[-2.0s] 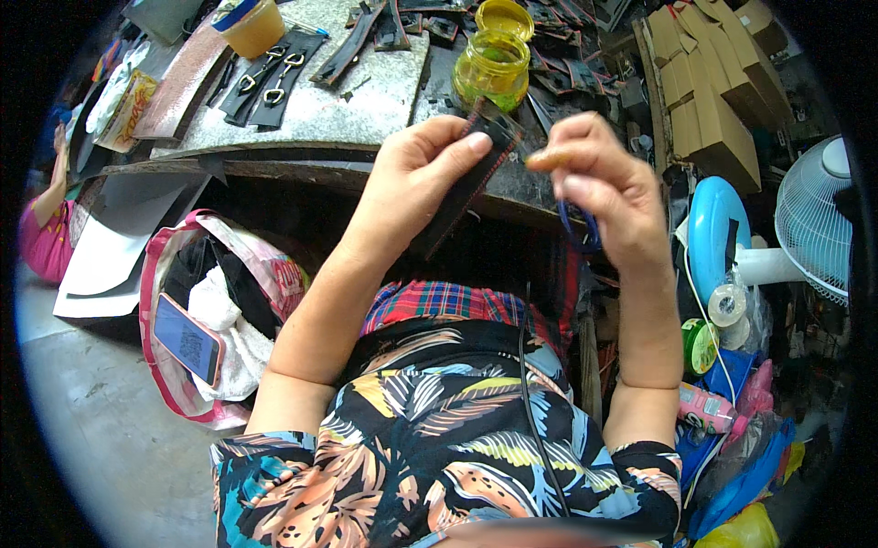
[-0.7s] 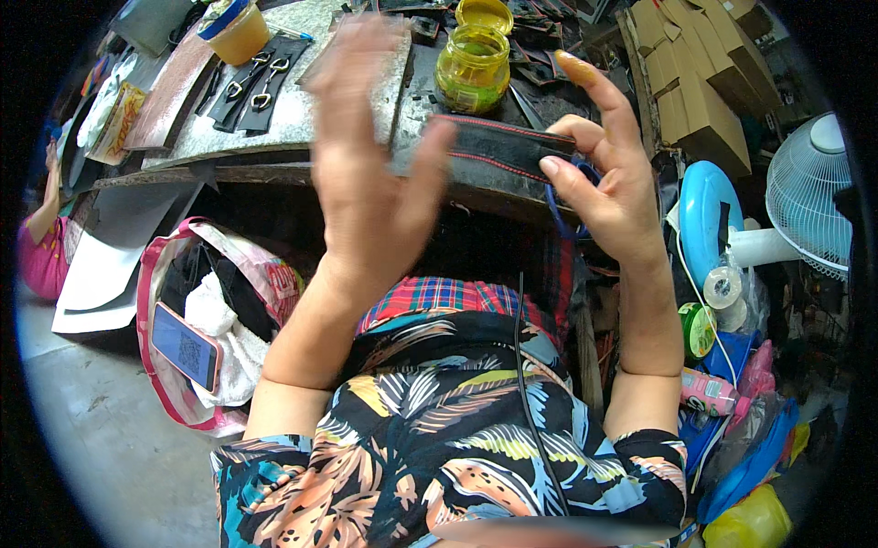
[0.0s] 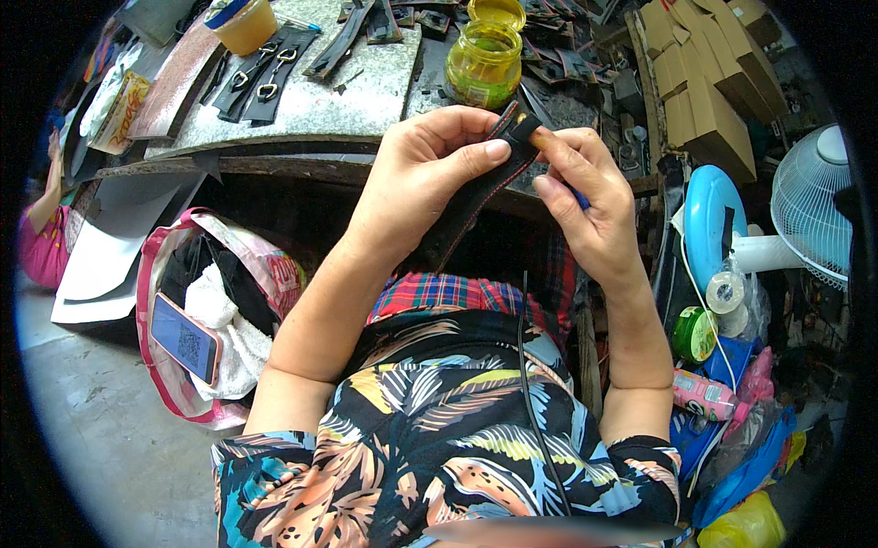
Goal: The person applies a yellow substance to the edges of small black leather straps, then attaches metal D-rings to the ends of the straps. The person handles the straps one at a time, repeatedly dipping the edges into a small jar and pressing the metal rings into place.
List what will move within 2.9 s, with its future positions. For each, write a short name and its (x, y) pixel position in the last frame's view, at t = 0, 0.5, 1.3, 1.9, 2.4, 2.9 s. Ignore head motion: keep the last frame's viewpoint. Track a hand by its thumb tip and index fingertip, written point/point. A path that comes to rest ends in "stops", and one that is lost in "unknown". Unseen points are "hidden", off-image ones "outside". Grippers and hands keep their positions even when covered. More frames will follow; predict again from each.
black leather strap with red stitching: (480, 185) (482, 193) (450, 179) (421, 138) (385, 66) (385, 66)
black leather strap with red stitching: (276, 74) (276, 74) (276, 74) (276, 74) (276, 43) (279, 13)
left hand: (502, 145)/(505, 128) (511, 153)/(506, 149) (478, 134)/(485, 126) (426, 92)/(430, 88) (315, 38)/(289, 33) (280, 20)/(273, 12)
right hand: (542, 179)/(529, 136) (557, 182)/(518, 146) (512, 181)/(490, 121) (515, 16)/(501, 13) (497, 22)/(507, 30) (567, 24)/(546, 22)

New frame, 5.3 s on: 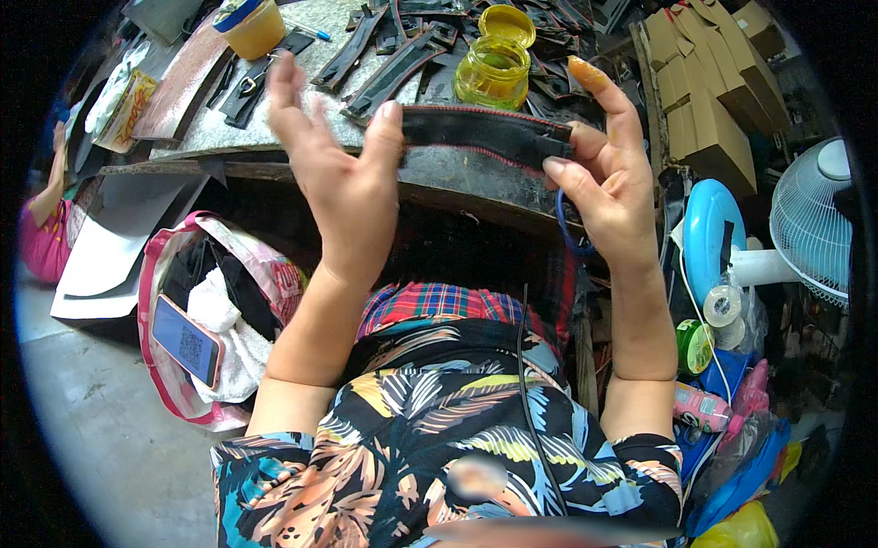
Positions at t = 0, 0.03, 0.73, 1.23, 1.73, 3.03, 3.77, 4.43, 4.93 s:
black leather strap with red stitching: (480, 134) (488, 142) (476, 184) (469, 184) (381, 64) (388, 41) stops
black leather strap with red stitching: hidden hidden hidden hidden hidden (490, 196) (477, 197) (403, 107) (454, 104)
left hand: (411, 102)/(377, 48) (422, 106)/(374, 33) (494, 149)/(500, 126) (494, 152)/(494, 142) (384, 22)/(382, 20) (501, 156)/(509, 149) (510, 164)/(514, 160) (370, 75)/(372, 59) (396, 79)/(394, 61)
right hand: (541, 169)/(565, 72) (545, 168)/(569, 70) (527, 183)/(517, 130) (546, 185)/(507, 142) (571, 87)/(554, 56) (535, 153)/(556, 80) (547, 199)/(529, 162) (468, 49)/(481, 46) (548, 156)/(555, 61)

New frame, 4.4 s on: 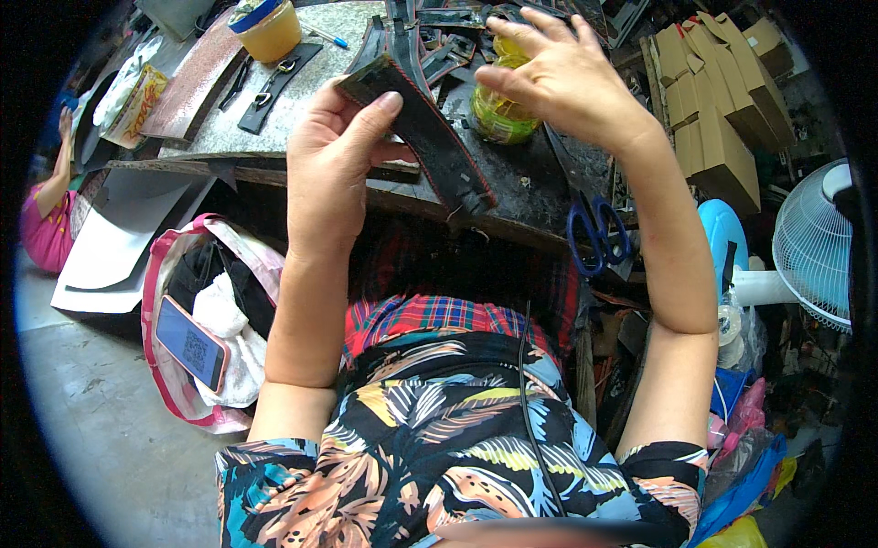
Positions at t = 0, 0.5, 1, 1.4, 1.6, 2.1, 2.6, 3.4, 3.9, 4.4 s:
black leather strap with red stitching: (425, 134) (477, 135) (485, 213) (481, 207) (479, 212) (479, 207) (455, 214) (344, 106) (381, 85) (381, 85)
black leather strap with red stitching: (276, 85) (276, 85) (276, 85) (276, 85) (276, 85) (276, 85) (276, 85) (276, 85) (282, 72) (392, 82)
left hand: (391, 96)/(393, 79) (417, 102)/(415, 82) (508, 172)/(506, 160) (511, 161)/(516, 153) (499, 164)/(505, 153) (496, 154)/(502, 151) (481, 155)/(487, 145) (371, 51)/(367, 38) (290, 68)/(279, 56) (396, 78)/(389, 60)
right hand: (488, 72)/(500, 68) (567, 192)/(576, 93) (570, 172)/(597, 91) (541, 217)/(531, 164) (554, 221)/(535, 180) (607, 213)/(621, 153) (505, 226)/(506, 163) (632, 199)/(643, 153) (537, 82)/(531, 60) (580, 82)/(556, 57)

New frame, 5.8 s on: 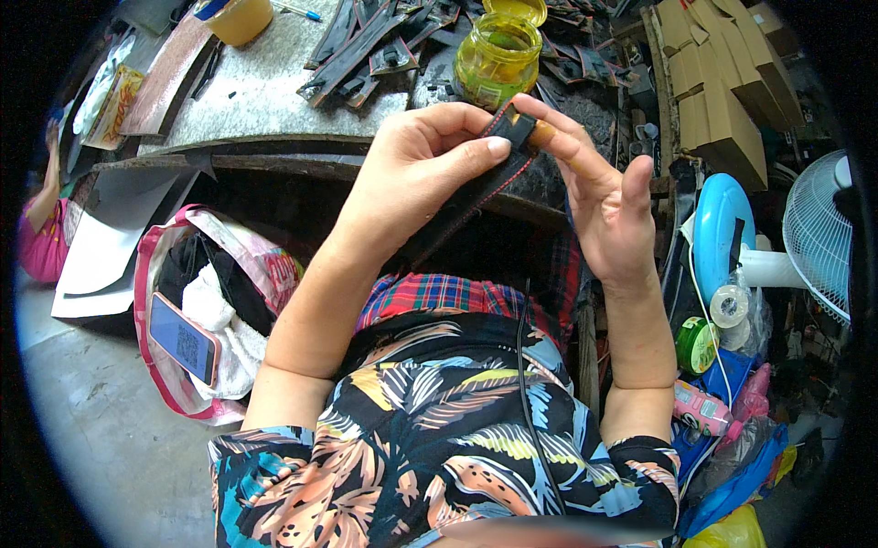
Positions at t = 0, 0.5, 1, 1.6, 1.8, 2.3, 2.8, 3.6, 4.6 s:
black leather strap with red stitching: (469, 189) (444, 149) (426, 104) (509, 145) (482, 179) (480, 176) (472, 177) (294, 35) (294, 35)
yellow-green glue jar: (497, 63) (497, 63) (497, 63) (497, 63) (497, 63) (497, 63) (497, 63) (503, 57) (523, 69)
yellow jar lid: (514, 10) (514, 10) (514, 10) (514, 10) (514, 10) (514, 10) (514, 10) (524, 16) (473, 10)
left hand: (504, 148)/(510, 138) (443, 101)/(447, 85) (401, 80)/(385, 47) (499, 160)/(526, 79) (515, 152)/(509, 131) (512, 139)/(514, 125) (508, 134)/(510, 124) (520, 89)/outside outside
right hand: (665, 164)/(511, 128) (568, 34)/(528, 27) (602, 73)/(547, 45) (555, 174)/(584, 52) (562, 160)/(584, 66) (548, 196)/(529, 129) (524, 198)/(521, 122) outside (495, 104)/outside

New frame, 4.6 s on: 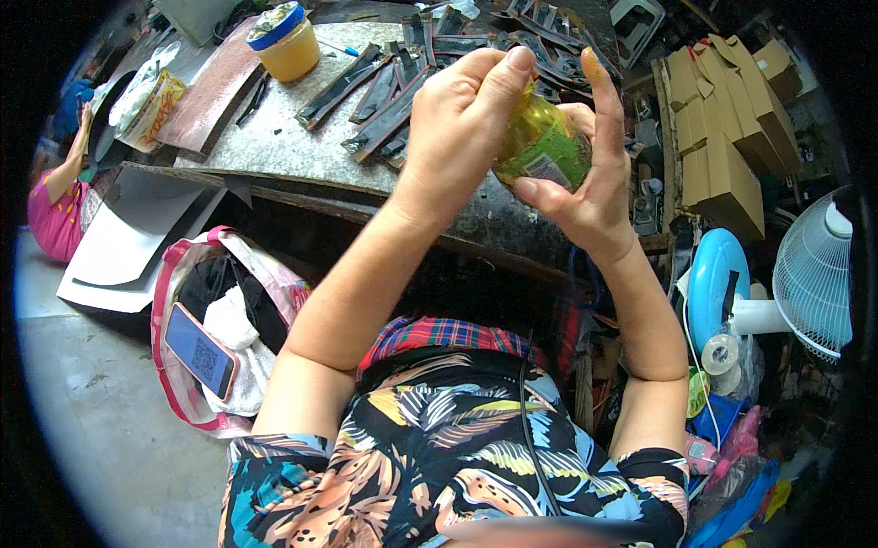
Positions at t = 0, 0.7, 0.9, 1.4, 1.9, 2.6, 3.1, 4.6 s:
yellow-green glue jar: (542, 148) (512, 167) (489, 160) (241, 93) (253, 77) stops
yellow jar lid: (505, 90) (470, 110) (430, 116) (219, 70) (239, 56) stops
blue-handled scissors: (587, 274) (587, 274) (587, 274) (587, 274) (590, 237) (554, 178) (556, 171) (556, 171)
left hand: (529, 62)/(527, 76) (484, 90)/(512, 94) (429, 98)/(479, 64) (262, 69)/(202, 42) (271, 54)/(221, 35) (433, 149)/(426, 110) (464, 144)/(451, 101) outside
right hand: (517, 180)/(584, 54) (501, 188)/(538, 60) (501, 158)/(513, 43) (485, 153)/(530, 26) (575, 295)/(622, 206) (543, 237)/(573, 159) (537, 245)/(582, 157) (546, 240)/(591, 159)

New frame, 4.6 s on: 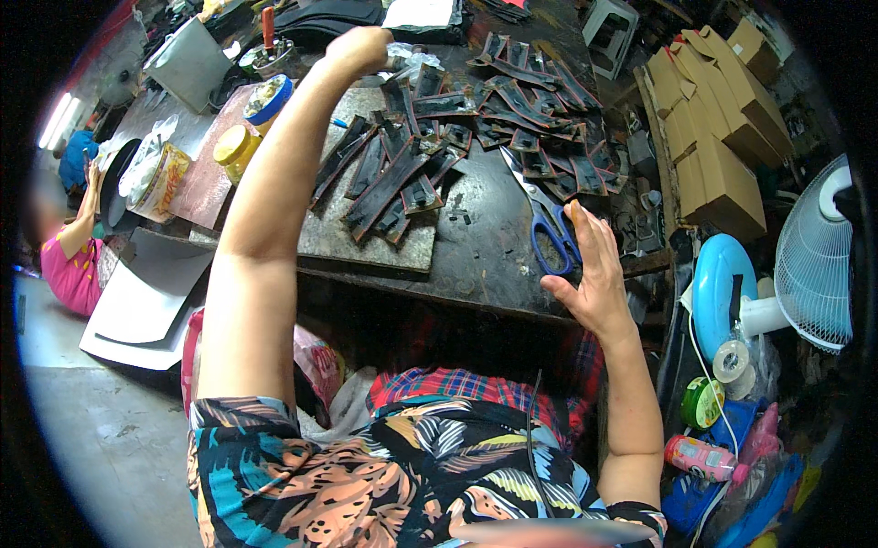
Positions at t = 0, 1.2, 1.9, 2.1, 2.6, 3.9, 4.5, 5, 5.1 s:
yellow-green glue jar: (241, 156) (241, 156) (261, 143) (258, 140) (257, 144) (247, 152) (239, 156) (248, 149) (254, 148)
yellow jar lid: (229, 142) (229, 142) (250, 130) (248, 128) (247, 131) (234, 141) (224, 145) (234, 138) (241, 137)
left hand: (381, 53)/(389, 46) (321, 193)/(251, 181) (283, 150)/(227, 132) (280, 145)/(227, 126) (280, 138)/(225, 121) (266, 146)/(222, 125) (256, 149)/(215, 132) (276, 142)/(206, 144) (284, 144)/(214, 141)
right hand: (539, 288)/(574, 203) (443, 217)/(427, 144) (274, 118)/(263, 90) (272, 113)/(266, 82) (257, 124)/(223, 85) outside (748, 177)/(781, 189) (596, 68)/(598, 19) (459, 74)/(430, 20)

